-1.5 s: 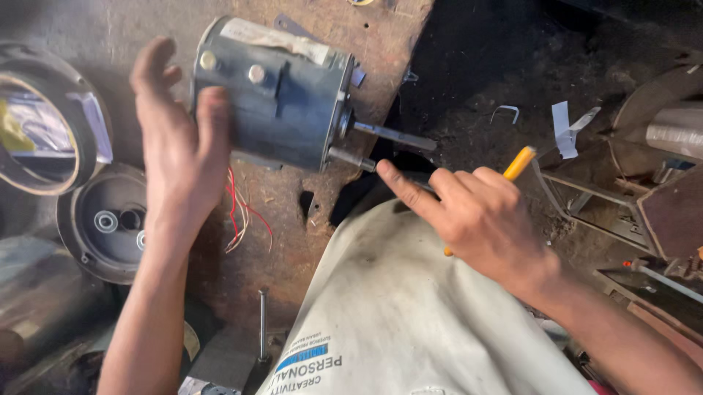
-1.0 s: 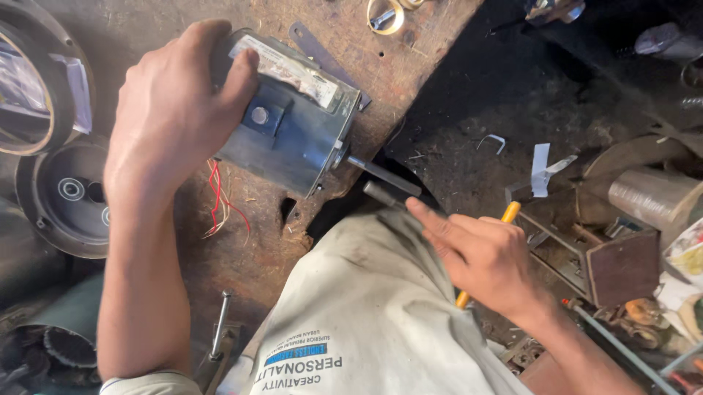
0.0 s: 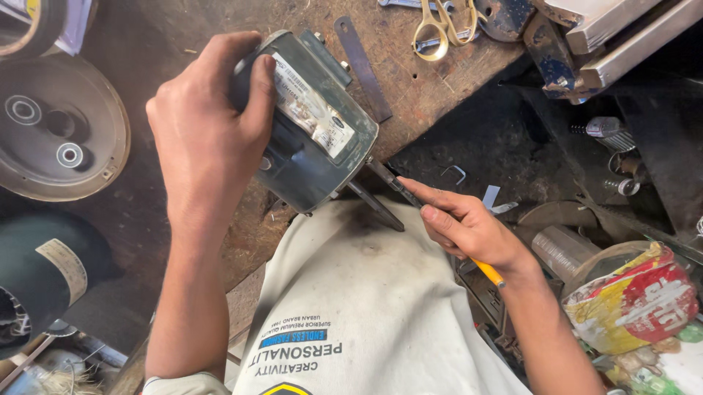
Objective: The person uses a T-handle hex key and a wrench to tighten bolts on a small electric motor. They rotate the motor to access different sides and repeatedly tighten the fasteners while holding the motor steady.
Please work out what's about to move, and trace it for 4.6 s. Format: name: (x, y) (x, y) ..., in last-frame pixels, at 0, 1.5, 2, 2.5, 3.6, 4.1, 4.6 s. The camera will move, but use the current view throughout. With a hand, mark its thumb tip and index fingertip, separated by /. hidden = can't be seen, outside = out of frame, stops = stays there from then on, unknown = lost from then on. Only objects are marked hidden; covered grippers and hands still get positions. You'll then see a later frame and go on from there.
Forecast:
gray electric motor: (308, 123) (297, 105) (297, 102) (301, 103) (297, 127) (301, 132) (307, 131)
yellow T-handle wrench: (428, 211) (419, 207) (428, 216) (421, 212) (403, 47) stops
left hand: (268, 58)/(251, 35) (246, 41)/(243, 24) (250, 36)/(243, 19) (252, 36)/(245, 22) (249, 49)/(250, 50) (261, 47)/(249, 55) (266, 55)/(262, 55)
right hand: (425, 215)/(404, 184) (414, 209)/(418, 199) (431, 229)/(441, 212) (412, 221)/(420, 197) (386, 166)/(386, 161) (383, 176)/(393, 163) (386, 177)/(394, 163)

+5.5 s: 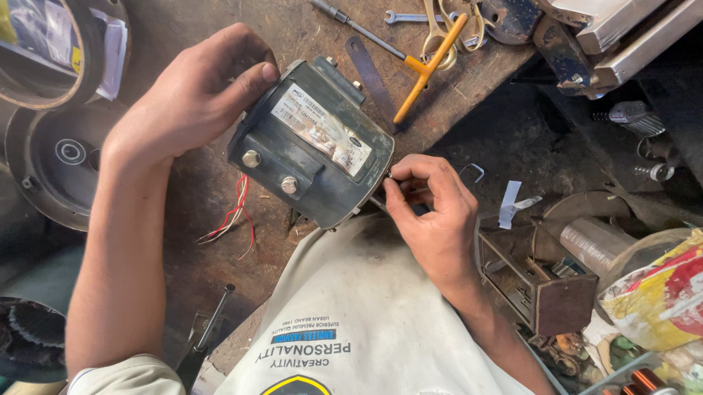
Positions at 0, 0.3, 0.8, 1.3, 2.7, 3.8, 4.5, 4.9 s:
gray electric motor: (313, 143) (314, 143) (319, 139) (324, 131) (323, 132) (305, 116) stops
long thin bolt: hidden hidden hidden hidden hidden outside (307, 81) (385, 111)
small metal nut: (389, 174) (387, 177) (390, 174) (401, 166) hidden (420, 94) (456, 110) (502, 108)
left hand: (274, 70)/(269, 65) (283, 66)/(286, 46) (307, 54)/(273, 63) (264, 70)/(271, 60) (267, 64)/(271, 57) outside (167, 58)/(171, 36) (319, 114)/(293, 81)
right hand: (386, 184)/(397, 170) (386, 181)/(399, 167) (389, 181)/(397, 168) (397, 171)/(408, 156) (389, 168)/(389, 161) (414, 101)/(424, 84) (443, 116)/(449, 99) (485, 109)/(503, 97)

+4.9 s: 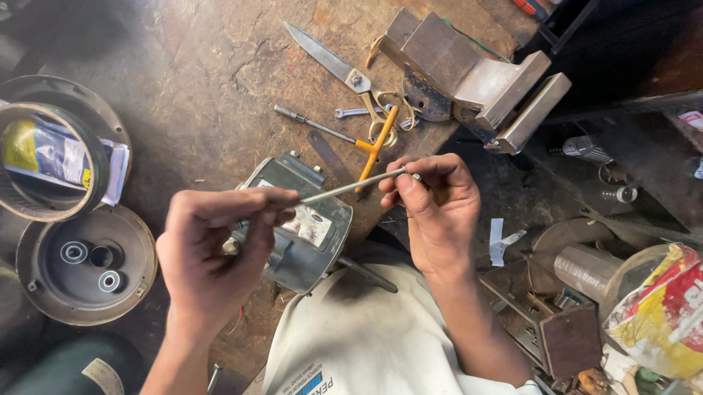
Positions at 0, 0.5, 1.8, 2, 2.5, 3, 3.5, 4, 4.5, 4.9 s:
long thin bolt: (324, 195) (375, 210) (393, 245) (394, 252) (397, 255) (403, 248) (419, 251) (413, 246) (401, 220) (320, 133)
small metal nut: (416, 177) (426, 205) (434, 239) (437, 251) (437, 256) (436, 251) (446, 256) (439, 250) (423, 223) hidden
left hand: (272, 208)/(251, 190) (360, 234)/(367, 207) (385, 266)/(378, 257) (379, 266)/(373, 273) (389, 265)/(371, 273) (386, 266)/(391, 243) (388, 273)/(412, 244) (397, 271)/(405, 238) (384, 239)/(389, 219) (308, 144)/(300, 109)
right hand: (404, 179)/(415, 169) (416, 208)/(431, 197) (434, 244)/(433, 225) (437, 251)/(440, 238) (437, 259)/(436, 243) (425, 260)/(432, 243) (452, 238)/(447, 276) (445, 255)/(448, 249) (428, 232)/(424, 223) (368, 131)/(372, 129)

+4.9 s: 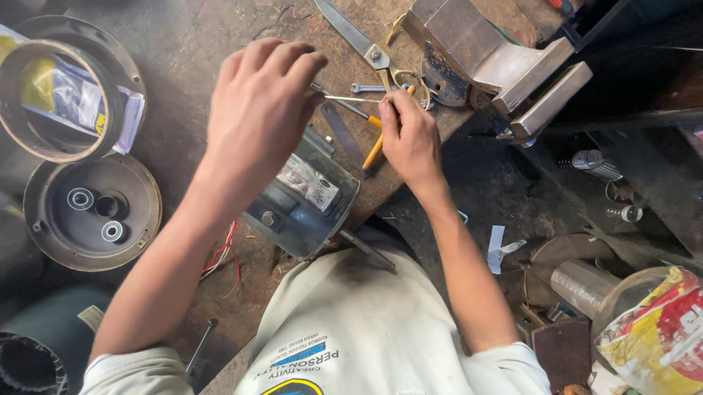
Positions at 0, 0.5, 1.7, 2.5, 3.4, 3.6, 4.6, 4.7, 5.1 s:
gray electric motor: (302, 195) (282, 180) (289, 189) (287, 186) (285, 185) (285, 186) (284, 190) stops
long thin bolt: (335, 99) (331, 88) (342, 142) stops
left hand: (322, 99)/(318, 60) (266, 170)/(254, 117) (211, 140)/(255, 141) (272, 130)/(267, 120) (271, 130)/(267, 122) stops
right hand: (382, 103)/(387, 102) (370, 94)/(377, 88) (355, 200)/(358, 192) (370, 198)/(363, 184) (374, 205)/(361, 187) (370, 203)/(358, 186) (365, 203)/(355, 188) (369, 201)/(358, 185) (358, 206)/(353, 187)

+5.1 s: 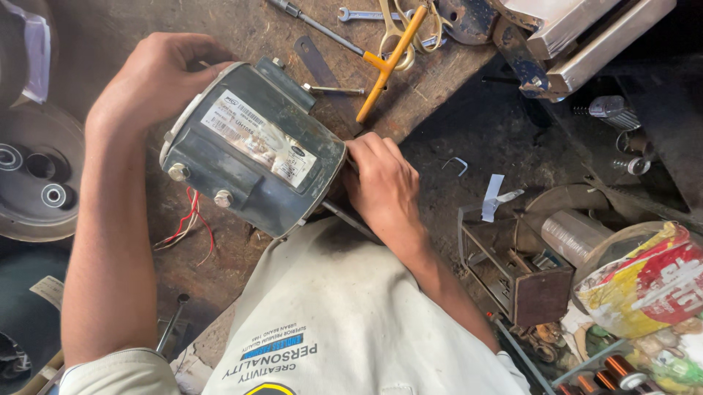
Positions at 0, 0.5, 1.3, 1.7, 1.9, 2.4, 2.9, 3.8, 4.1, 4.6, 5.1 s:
gray electric motor: (255, 148) (256, 150) (264, 143) (265, 138) (264, 140) (263, 145) (258, 147) (261, 149) (263, 145) (256, 155) (205, 183)
left hand: (233, 75)/(231, 65) (235, 73)/(233, 62) (240, 66)/(241, 55) (237, 58)/(237, 51) (235, 61)/(235, 52) (225, 78)/(226, 66) (232, 82)/(231, 66) (238, 83)/(238, 65) (192, 32)/(214, 53) (207, 103)/(194, 78) (92, 81)/(56, 59)
right hand: (353, 168)/(346, 146) (364, 159)/(350, 150) (356, 158)/(353, 144) (365, 151)/(353, 139) (356, 152)/(351, 140) (356, 147)/(353, 132) (350, 146)/(355, 132) (349, 145)/(352, 141) (365, 141)/(371, 132) (325, 81)/(321, 64) (320, 45)/(309, 11)

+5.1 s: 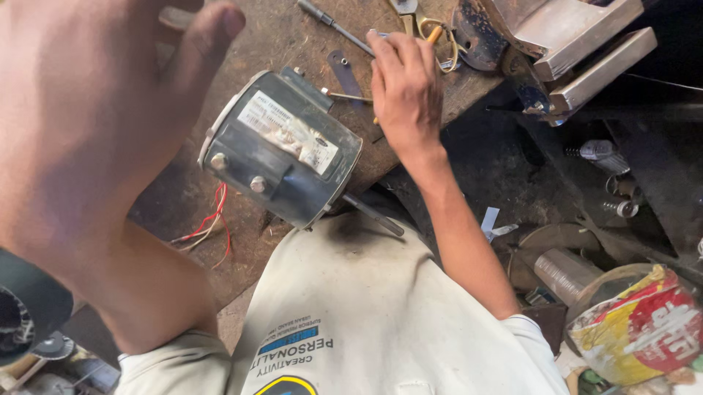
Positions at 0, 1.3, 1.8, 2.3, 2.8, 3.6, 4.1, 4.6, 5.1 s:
gray electric motor: (283, 148) (295, 152) (295, 165) (268, 168) (284, 192) (248, 190) (212, 236) (215, 236) (210, 227)
yellow T-handle wrench: (371, 52) (371, 52) (371, 52) (371, 52) (371, 52) (371, 52) (371, 52) (387, 32) (459, 127)
left hand: (226, 37)/(195, 14) (270, 55)/(262, 71) (351, 69)/(304, 78) (286, 49)/(257, 77) (270, 125)/(227, 102) (227, 130)/(204, 103) (191, 198)/(152, 161) (192, 199)/(164, 165) (191, 182)/(169, 150)
right hand: (372, 60)/(372, 29) (377, 172)/(375, 164) (344, 188)/(341, 200) (321, 190)/(316, 185) (339, 209)/(340, 191) (317, 232)/(314, 213) (319, 96)/(312, 65) (370, 52)/(371, 33) (424, 145)/(445, 125)

